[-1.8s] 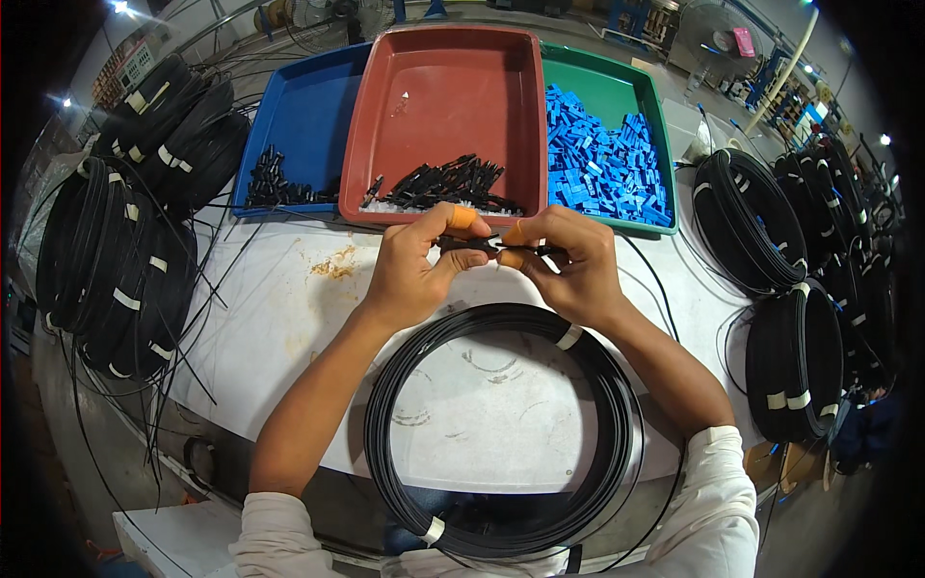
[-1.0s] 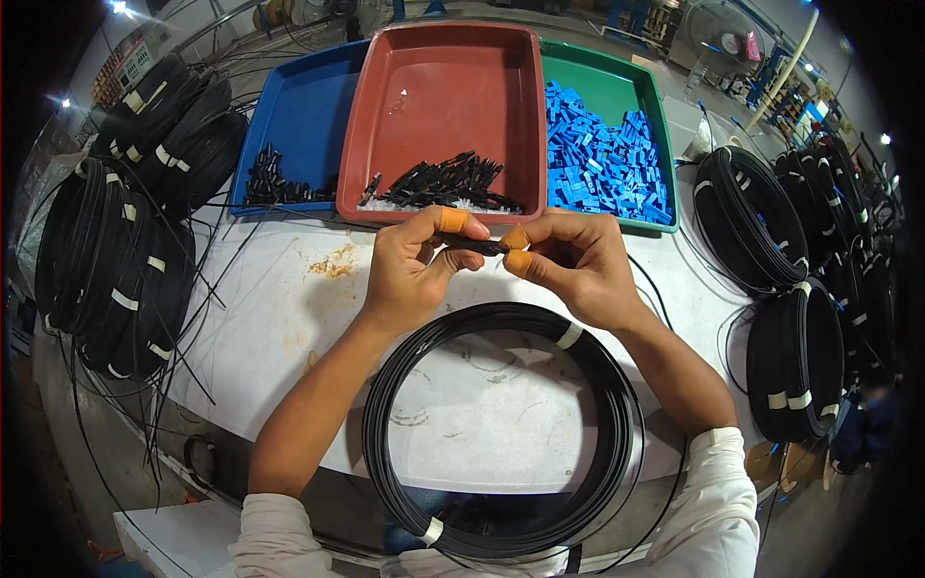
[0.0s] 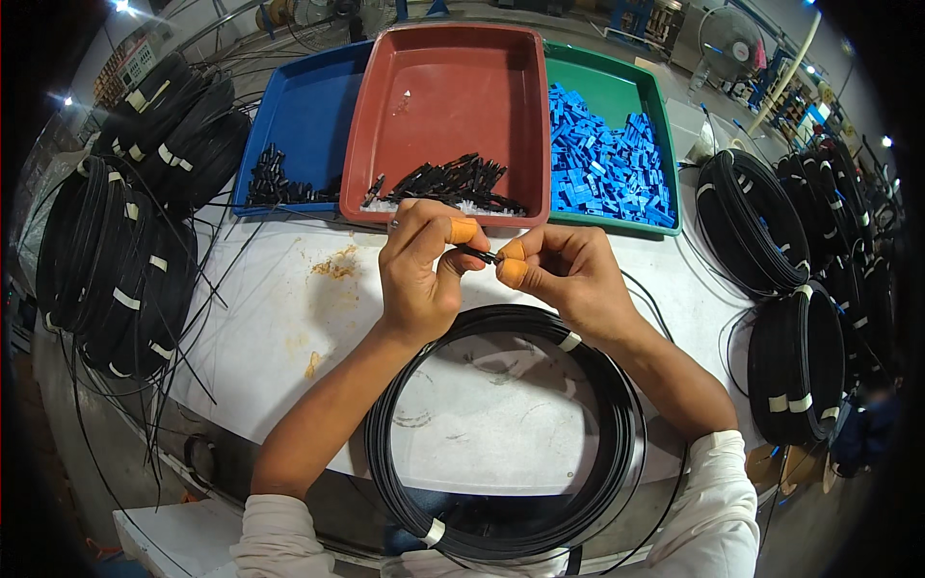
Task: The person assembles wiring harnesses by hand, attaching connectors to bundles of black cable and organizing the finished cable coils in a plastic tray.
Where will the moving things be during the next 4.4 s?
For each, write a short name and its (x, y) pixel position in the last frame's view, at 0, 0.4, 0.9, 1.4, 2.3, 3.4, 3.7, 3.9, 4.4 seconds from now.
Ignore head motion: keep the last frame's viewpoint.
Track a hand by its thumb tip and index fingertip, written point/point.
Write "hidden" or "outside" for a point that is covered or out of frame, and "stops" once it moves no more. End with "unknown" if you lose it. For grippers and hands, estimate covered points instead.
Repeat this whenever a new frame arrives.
black cable with connector end: (503, 260) (501, 262) (507, 249) (507, 265) (501, 268) (513, 273) (507, 259) (502, 261) (508, 240)
black connector sleeve: (476, 253) (473, 256) (481, 249) (483, 261) (477, 267) (444, 257) (467, 260) (473, 262) (487, 239)
left hand: (465, 250)/(475, 243) (470, 256)/(476, 248) (477, 246)/(477, 243) (479, 262)/(477, 247) (479, 265)/(491, 249) (460, 255)/(465, 254) (482, 260)/(484, 243) (488, 267)/(492, 248) (493, 244)/(494, 206)
right hand: (499, 269)/(502, 269) (498, 273)/(504, 271) (504, 257)/(507, 257) (510, 277)/(512, 278) (501, 280)/(506, 273) (512, 294)/(518, 261) (512, 266)/(518, 254) (514, 269)/(516, 263) (526, 248)/(522, 245)

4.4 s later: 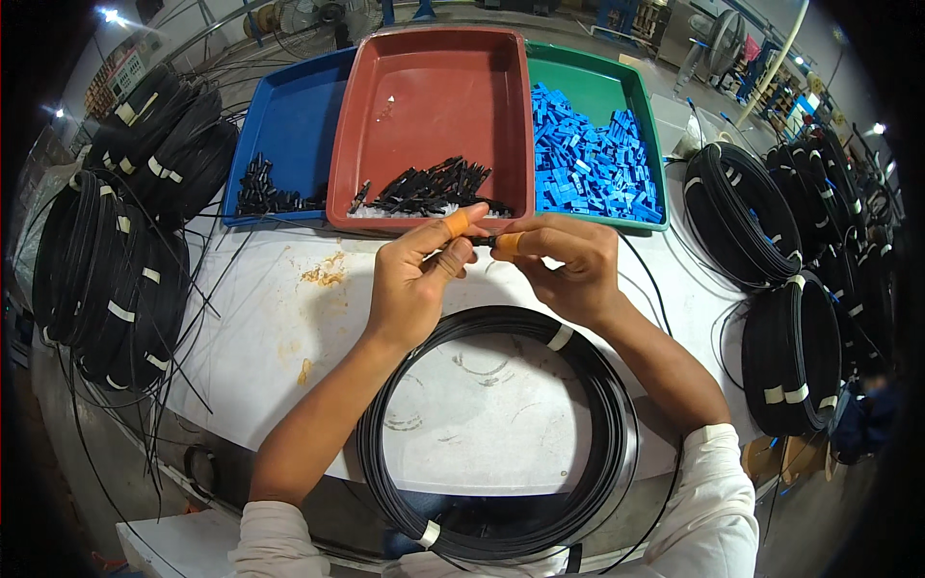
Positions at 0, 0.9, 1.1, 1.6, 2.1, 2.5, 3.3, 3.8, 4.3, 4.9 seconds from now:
black cable with connector end: (491, 241) (505, 260) (502, 249) (489, 264) (489, 263) (489, 252) (499, 259) (491, 254) (501, 261) (497, 282)
black connector sleeve: (471, 241) (491, 260) (485, 250) (469, 267) (478, 263) (479, 252) (481, 252) (483, 252) (486, 260) (485, 260)
left hand: (477, 246)/(477, 209) (483, 267)/(489, 249) (482, 264)/(481, 241) (471, 270)/(460, 260) (464, 257)/(463, 263) (470, 250)/(475, 241) (472, 256)/(479, 262) (474, 261)/(470, 266) (456, 254)/(462, 261) (465, 272)/(469, 284)
right hand: (510, 249)/(506, 247) (531, 262)/(517, 253) (515, 251)/(508, 236) (508, 274)/(503, 267) (497, 271)/(494, 257) (509, 255)/(498, 242) (505, 256)/(500, 245) (518, 262)/(500, 245) (486, 277)/(490, 253) (500, 291)/(495, 281)

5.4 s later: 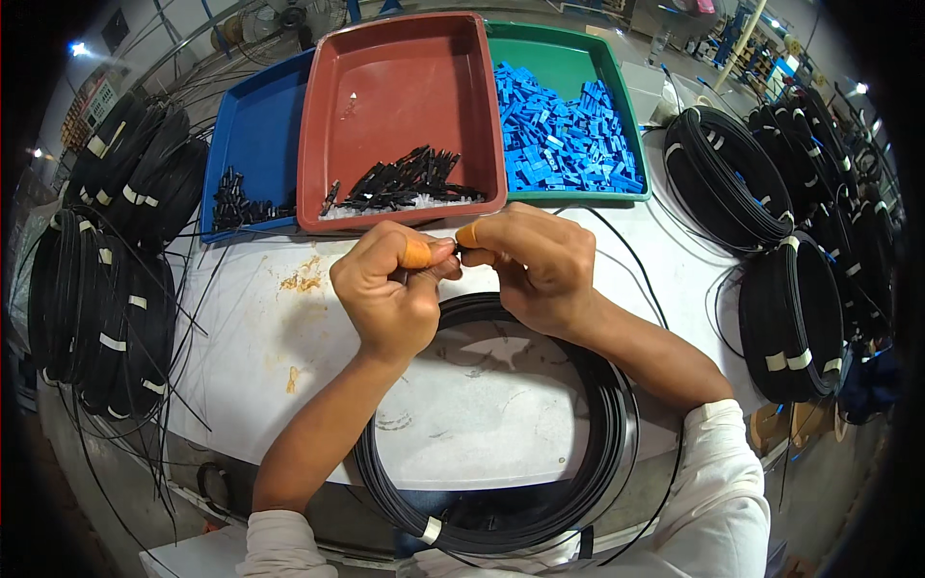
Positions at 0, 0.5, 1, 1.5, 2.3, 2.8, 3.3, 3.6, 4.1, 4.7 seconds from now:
black cable with connector end: (461, 249) (451, 238) (468, 269) (454, 252) (454, 252) (465, 274) (456, 274) (472, 236) (464, 260) (454, 277)
left hand: (445, 248)/(443, 256) (440, 241)/(432, 244) (443, 267)/(437, 285) (432, 252)/(433, 249) (437, 252)/(430, 259) (441, 277)/(434, 287) (437, 279)/(433, 288) (440, 248)/(409, 198) (442, 264)/(435, 259) (398, 202)/(406, 193)
right hand: (495, 246)/(466, 234) (480, 243)/(461, 225) (474, 279)/(466, 264) (481, 255)/(466, 233) (483, 260)/(462, 237) (465, 288)/(462, 272) (456, 287)/(459, 275) (488, 252)/(462, 216) (493, 276)/(465, 260) (484, 282)/(463, 276)

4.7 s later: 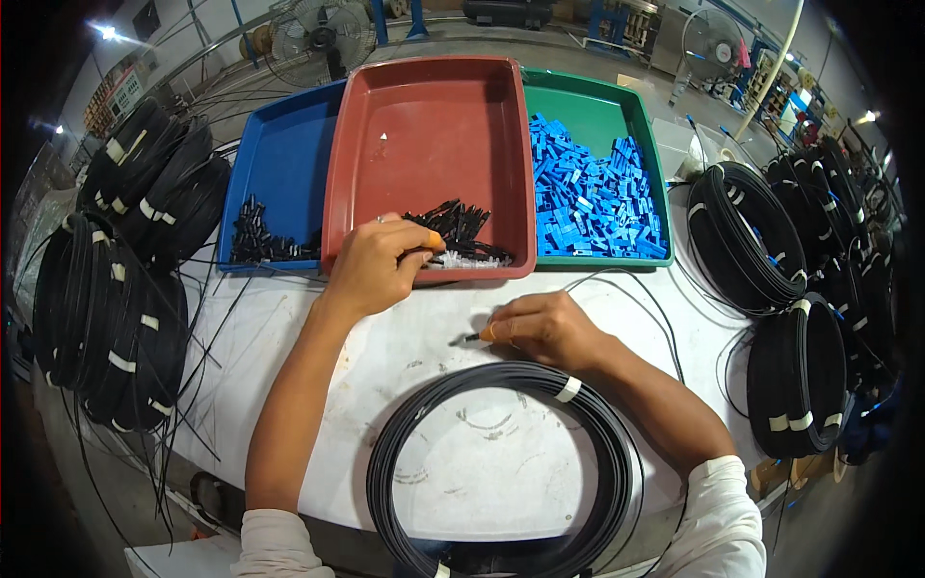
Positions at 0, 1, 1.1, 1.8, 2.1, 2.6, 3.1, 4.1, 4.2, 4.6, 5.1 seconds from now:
black cable with connector end: (477, 337) (470, 335) (471, 335) (486, 307) (482, 309) (482, 310) (482, 316) (496, 312) (495, 318) (478, 334) (474, 338)
small black connector with white tip: hidden (459, 225) (460, 225) (466, 304) (465, 305) (467, 307) (469, 317) (478, 311) (478, 316) (458, 337) (452, 341)
left hand: (425, 257)/(434, 249) (448, 228)/(446, 226) (449, 226)/(447, 225) (461, 302)/(459, 294) (462, 306)/(462, 300) (463, 308)/(459, 301) (457, 314)/(464, 307) (465, 316)/(462, 281) (460, 321)/(460, 291) (452, 350)/(454, 308) (533, 214)/(542, 204)
right hand: (506, 343)/(487, 337) (501, 341)/(483, 331) (502, 340)/(483, 330) (513, 320)/(496, 310) (516, 320)/(497, 312) (521, 324)/(496, 313) (524, 327)/(506, 326) (505, 323)/(494, 304) (504, 329)/(490, 311) (485, 348)/(479, 324) (478, 356)/(472, 332)

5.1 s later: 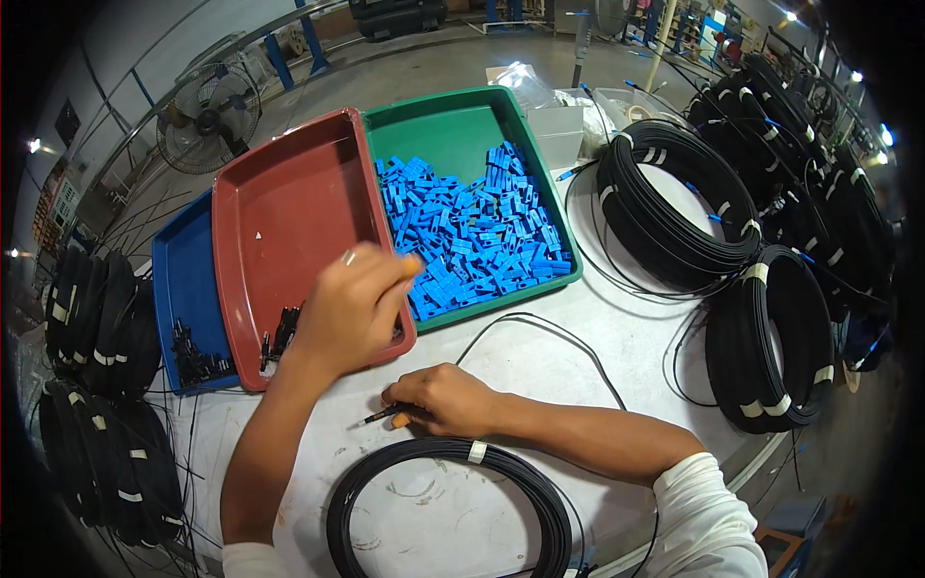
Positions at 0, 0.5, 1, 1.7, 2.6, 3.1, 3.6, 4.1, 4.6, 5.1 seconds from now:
black cable with connector end: (390, 410) (384, 405) (378, 402) (377, 402) hidden hidden (396, 372) (420, 368) (413, 388) (414, 389)
small black connector with white tip: (370, 419) (366, 413) (359, 410) (359, 409) hidden hidden (381, 377) (403, 372) (393, 390) (393, 389)
blue connector housing: hidden hidden hidden hidden hidden (474, 176) (311, 362) (334, 383) (354, 389) (356, 396)
left hand: (400, 284)/(406, 270) (460, 218)/(469, 207) (475, 256)/(502, 243) (496, 216)/(498, 206) (511, 220)/(510, 202) (492, 183)/(489, 170) (322, 368)/(306, 342) (345, 388)/(331, 382) (360, 397)/(344, 374) (361, 403)/(350, 386)
right hand: (398, 426)/(386, 405) (394, 418)/(384, 400) (390, 416)/(380, 398) (386, 419)/(381, 401) (388, 415)/(380, 400) (386, 410)/(378, 394) (396, 388)/(387, 371) (419, 381)/(411, 364) (422, 399)/(406, 388) (421, 399)/(404, 389)

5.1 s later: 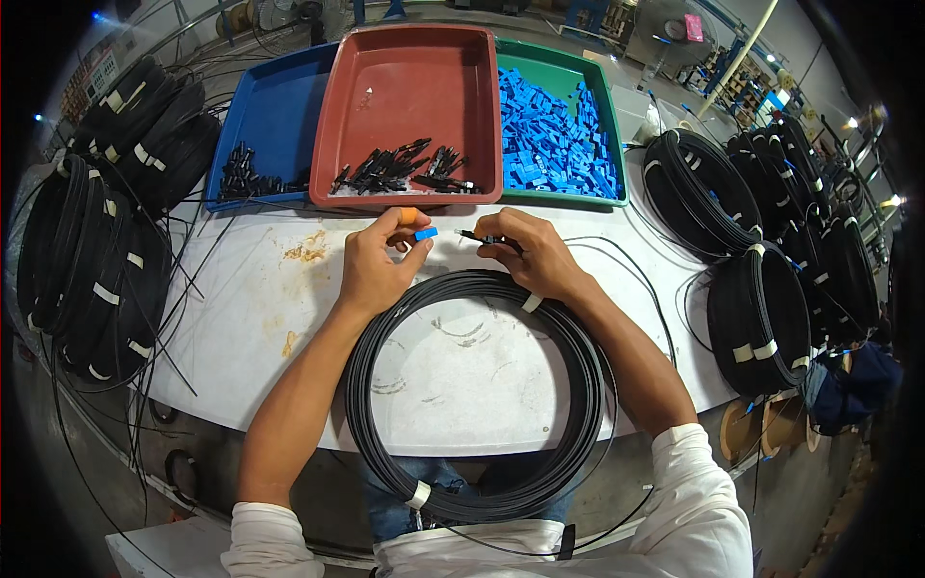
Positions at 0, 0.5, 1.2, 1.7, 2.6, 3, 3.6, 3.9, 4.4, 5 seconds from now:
black cable with connector end: (484, 238) (477, 242) (463, 242) (462, 241) (485, 239) (473, 246) (469, 243) (471, 249) (465, 243) (666, 489)
blue connector housing: (425, 234) (435, 235) (436, 231) (434, 229) (437, 238) (445, 247) (443, 249) (449, 256) (442, 247) (649, 489)
left hand: (427, 242)/(423, 223) (440, 244)/(441, 228) (441, 237)/(444, 221) (439, 234)/(442, 220) (443, 250)/(441, 231) (448, 257)/(449, 240) (447, 256)/(447, 214) (451, 263)/(445, 209) (452, 257)/(431, 202) (245, 419)/(243, 414)
right hand: (484, 252)/(478, 234) (492, 257)/(471, 240) (485, 261)/(471, 246) (482, 258)/(467, 241) (490, 251)/(496, 219) (481, 256)/(483, 227) (485, 251)/(482, 238) (495, 250)/(487, 243) (483, 251)/(473, 242) (535, 261)/(527, 233)

